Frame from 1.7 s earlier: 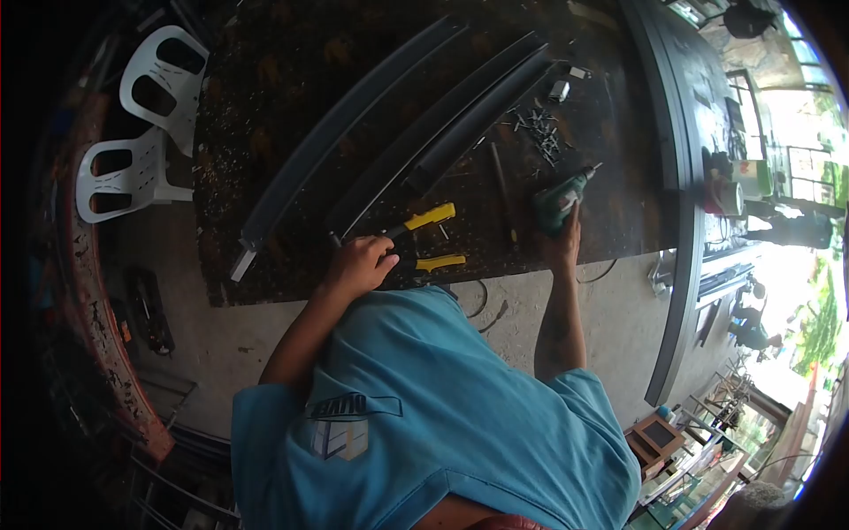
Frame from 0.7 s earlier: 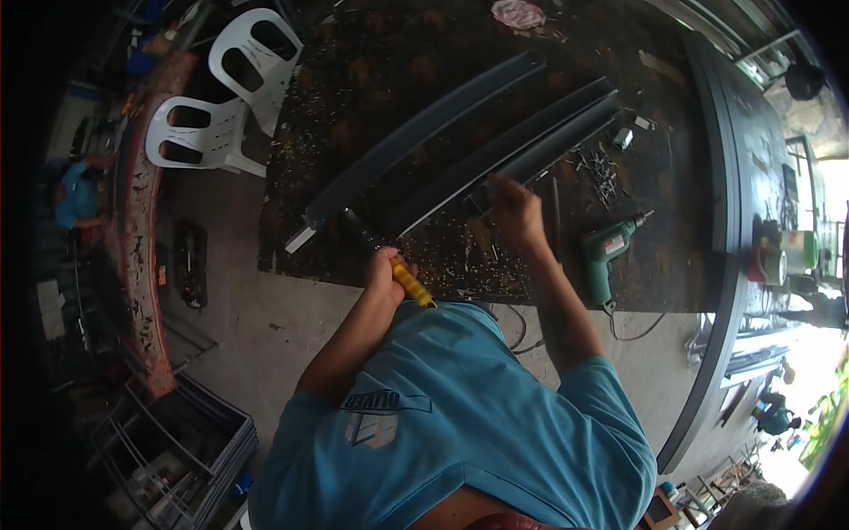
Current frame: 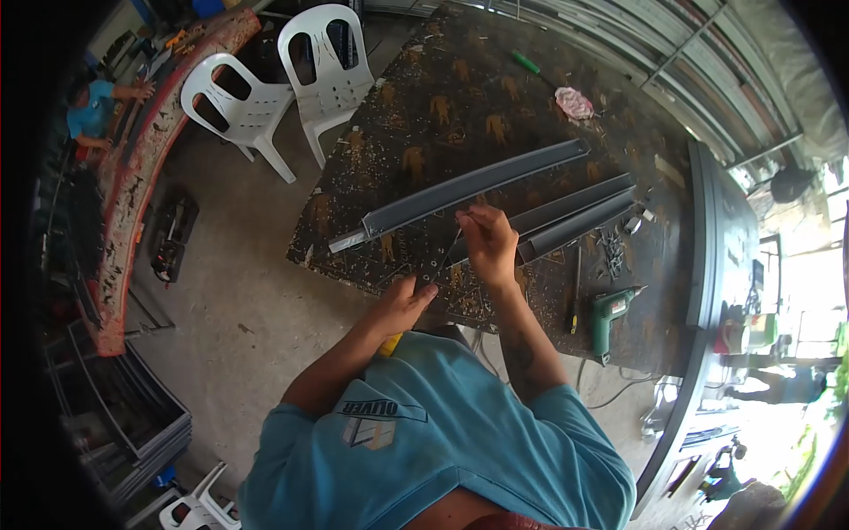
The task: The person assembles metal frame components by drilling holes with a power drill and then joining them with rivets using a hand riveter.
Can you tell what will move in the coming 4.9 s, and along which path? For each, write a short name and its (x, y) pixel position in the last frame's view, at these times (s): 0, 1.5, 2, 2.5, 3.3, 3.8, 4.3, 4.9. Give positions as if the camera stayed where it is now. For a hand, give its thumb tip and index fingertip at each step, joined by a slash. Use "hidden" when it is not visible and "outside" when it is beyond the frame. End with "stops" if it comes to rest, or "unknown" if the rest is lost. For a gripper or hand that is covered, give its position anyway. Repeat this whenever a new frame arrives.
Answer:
yellow-handled hand riveter: (422, 289) (421, 280) (418, 268) (393, 262) (378, 279) (367, 281) (377, 280) (368, 283)
left hand: (434, 288)/(428, 294) (397, 263)/(421, 274) (400, 260)/(409, 270) (375, 252)/(395, 263) (372, 231)/(388, 243) (358, 232)/(369, 248) stops
right hand: (465, 220)/(473, 209) (430, 330)/(424, 278) (431, 307)/(418, 268) (398, 302)/(400, 260) (357, 307)/(370, 301) (352, 313)/(367, 313) (364, 320)/(368, 328) (356, 312)/(359, 319)

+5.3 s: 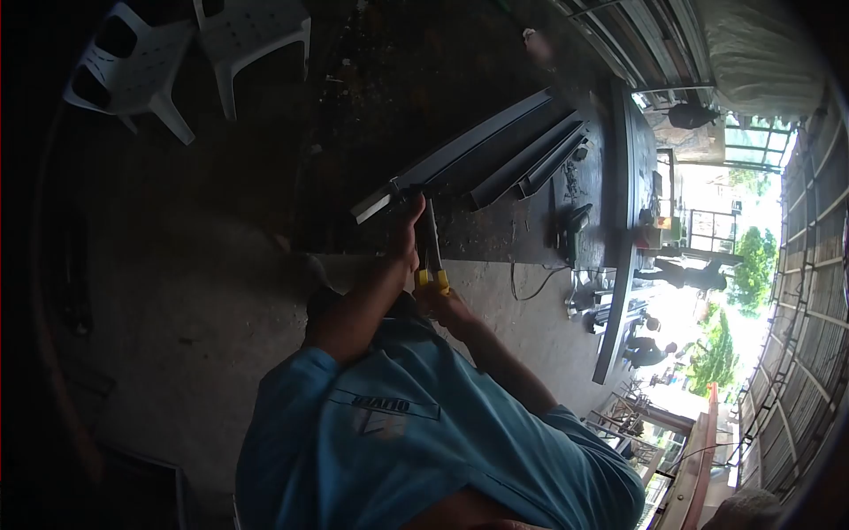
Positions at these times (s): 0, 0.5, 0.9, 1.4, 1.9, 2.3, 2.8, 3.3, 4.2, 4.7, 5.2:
yellow-handled hand riveter: (428, 249) (480, 239) (587, 294) (551, 241) (543, 234) (543, 219) (554, 213) stops
long dark gray metal channel with end bracket: (478, 136) (478, 136) (469, 136) (491, 110) (490, 87) stops
long dark gray metal channel: (524, 158) (524, 158) (524, 158) (524, 158) (524, 158) (524, 158) (524, 158) (524, 158) (503, 146) stops
short silver aluminum strip: (371, 205) (371, 205) (371, 205) (371, 205) (371, 205) (371, 205) (371, 211) (436, 201) (417, 206) (410, 207) (410, 205)
left hand: (417, 196)/(425, 208) (452, 209)/(453, 210) (409, 208)/(397, 180) (444, 173)/(432, 142) (442, 141)/(434, 112) (433, 153)/(424, 122) (410, 205)/(388, 205) (465, 203)/(450, 198) (439, 222)/(424, 212) (434, 217)/(420, 210) (431, 213)/(419, 210)
right hand: (425, 287)/(421, 294) (458, 282)/(451, 278) (586, 299)/(583, 288) (538, 253)/(539, 247) (531, 249)/(541, 241) (538, 244)/(542, 232) (549, 231)/(559, 219) (535, 211)/(535, 196) (500, 191)/(491, 186) (561, 182)/(562, 179) (583, 187)/(583, 184)

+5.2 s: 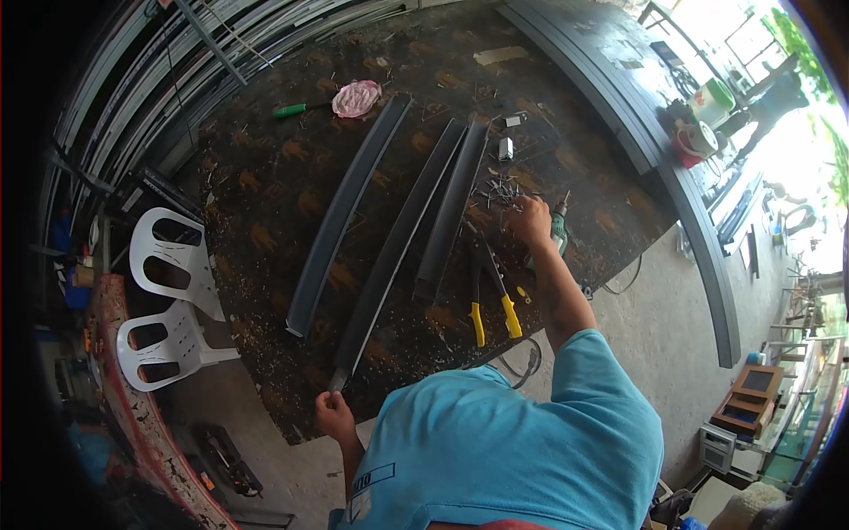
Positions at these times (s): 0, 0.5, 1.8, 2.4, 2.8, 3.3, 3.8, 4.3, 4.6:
small aluminum angle bracket: (513, 121) (513, 121) (388, 347) (363, 359) (360, 358) (344, 376) (343, 379) (348, 373) (354, 370)
left hand: (336, 394)/(328, 395) (335, 393)/(328, 396) (371, 380)/(363, 368) (331, 392)/(338, 393) (327, 393)/(334, 393) (326, 388)/(330, 392) (332, 384)/(337, 388) (333, 388)/(332, 394) (334, 390)/(330, 393)
right hand: (512, 210)/(515, 201) (510, 151)/(511, 146) (374, 357)/(375, 356) (360, 347)/(331, 337) (353, 354)/(329, 346) stops

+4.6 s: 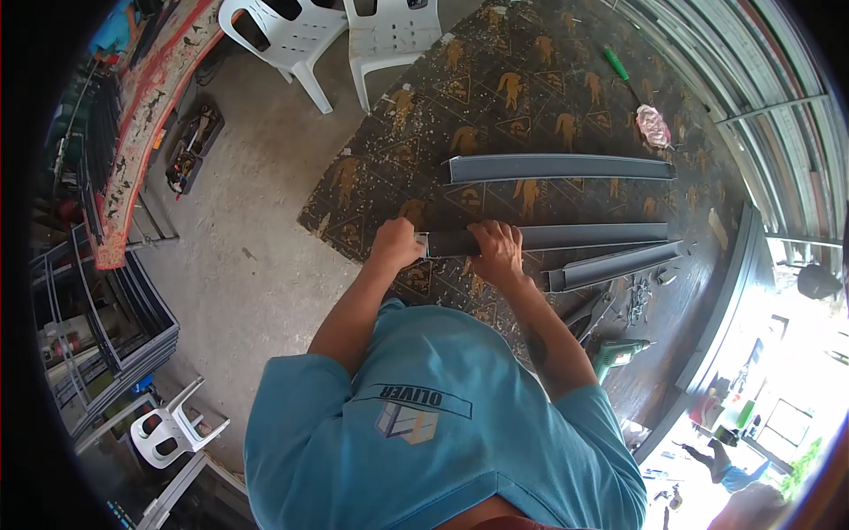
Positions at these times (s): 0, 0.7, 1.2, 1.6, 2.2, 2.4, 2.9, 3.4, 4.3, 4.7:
green power drill: (614, 354) (614, 354) (614, 354) (614, 352) (520, 286) (461, 267) (451, 257) (454, 253) (437, 264) (441, 264)
long dark gray metal channel: (552, 237) (553, 236) (547, 234) (548, 233) (530, 229) (526, 229) (517, 225) (514, 223) (512, 221) (509, 217)
left hand: (417, 246)/(407, 242) (438, 256)/(428, 241) (454, 249)/(430, 236) (454, 245)/(432, 236) (452, 246)/(426, 233) (451, 248)/(425, 235) (441, 247)/(423, 232) (442, 242)/(422, 231) (448, 253)/(426, 231) (447, 250)/(423, 225)
right hand: (476, 255)/(473, 227) (475, 253)/(471, 224) (582, 294)/(606, 290) (591, 355)/(634, 352) (507, 319)/(535, 259) (456, 299)/(476, 238) (444, 286)/(460, 229) (447, 280)/(462, 225) (456, 286)/(436, 229) (459, 284)/(433, 232)

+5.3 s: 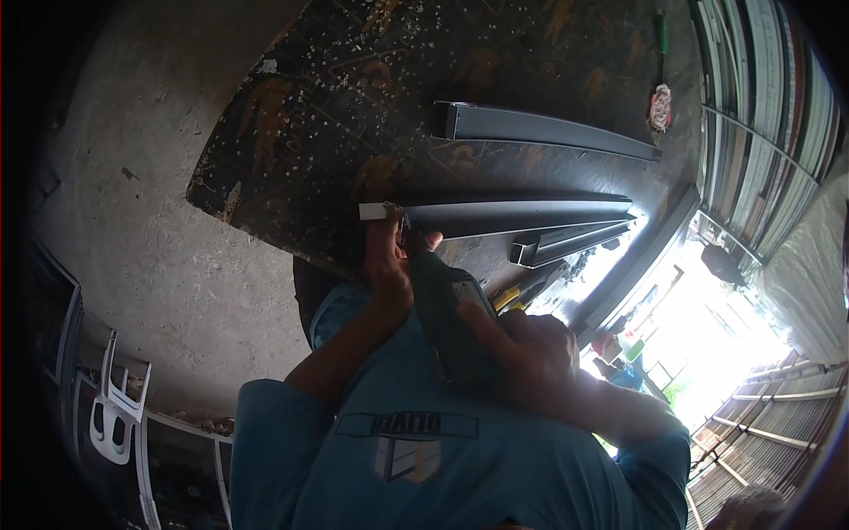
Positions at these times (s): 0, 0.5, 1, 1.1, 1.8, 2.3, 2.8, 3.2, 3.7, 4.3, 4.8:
green power drill: (455, 318) (450, 319) (445, 319) (440, 314) (497, 303) (603, 340) (558, 320) stops
yellow-handled hand riveter: (527, 291) (527, 291) (527, 291) (527, 291) (527, 291) (527, 291) (527, 291) (527, 291) (527, 291) (549, 302) (573, 345)
long dark gray metal channel: (523, 216) (523, 214) (523, 214) (522, 215) (523, 209) (519, 188) (514, 166) (537, 185) stops
left hand: (435, 237)/(400, 210) (439, 236)/(401, 209) (440, 237)/(401, 211) (439, 237)/(404, 209) (431, 241)/(405, 215) (452, 242)/(418, 221) (460, 244)/(422, 225) (538, 305)/(547, 293) (518, 306)/(522, 293) (566, 271)/(576, 258) (553, 257)/(557, 254)
right hand: (487, 358)/(465, 304) (490, 356)/(464, 310) (482, 360)/(454, 312) (479, 356)/(449, 308) (521, 362)/(537, 291) (591, 369)/(612, 352) (568, 341)/(562, 325) (610, 356)/(619, 357) (621, 400)/(626, 396) (533, 329)/(540, 323) (563, 380)/(578, 363)

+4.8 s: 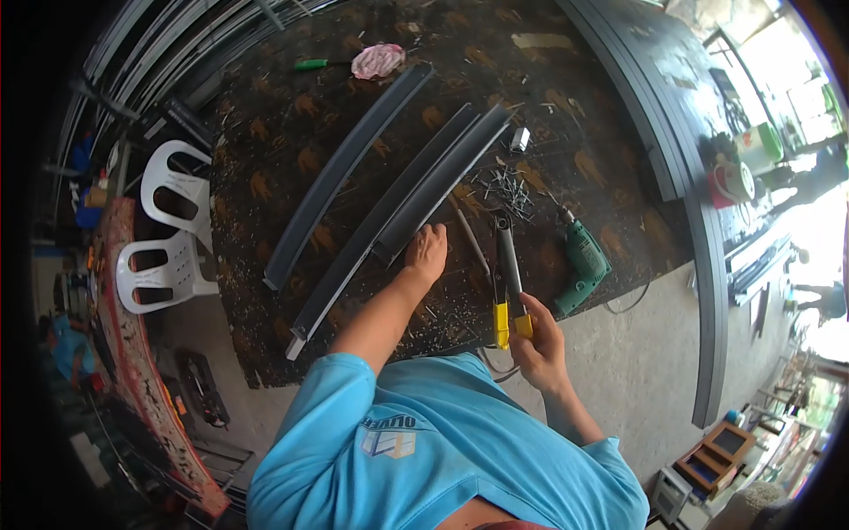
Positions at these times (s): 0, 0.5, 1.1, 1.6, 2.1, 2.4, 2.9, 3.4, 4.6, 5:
yellow-handled hand riveter: (508, 285) (412, 334) (341, 379) (349, 384) (354, 371) (339, 355) (332, 354) (337, 351) (354, 335) (348, 347)
blind rivet: hidden (358, 283) (306, 323) (313, 327) hidden hidden hidden hidden hidden hidden
left hand: (435, 241)/(436, 235) (354, 289)/(359, 278) (294, 325)/(298, 322) (301, 325)/(307, 325) (298, 365)/(299, 330) (283, 339)/(300, 325) (283, 339)/(293, 336) (321, 336)/(314, 333) (307, 335)/(317, 336) (285, 342)/(306, 343)
right hand: (515, 337)/(520, 299) (427, 386)/(421, 348) (337, 434)/(336, 396) (342, 440)/(343, 405) (339, 421)/(338, 388) (313, 399)/(321, 370) (311, 394)/(318, 367) (325, 392)/(327, 362) (351, 381)/(358, 378) (351, 387)/(359, 379)

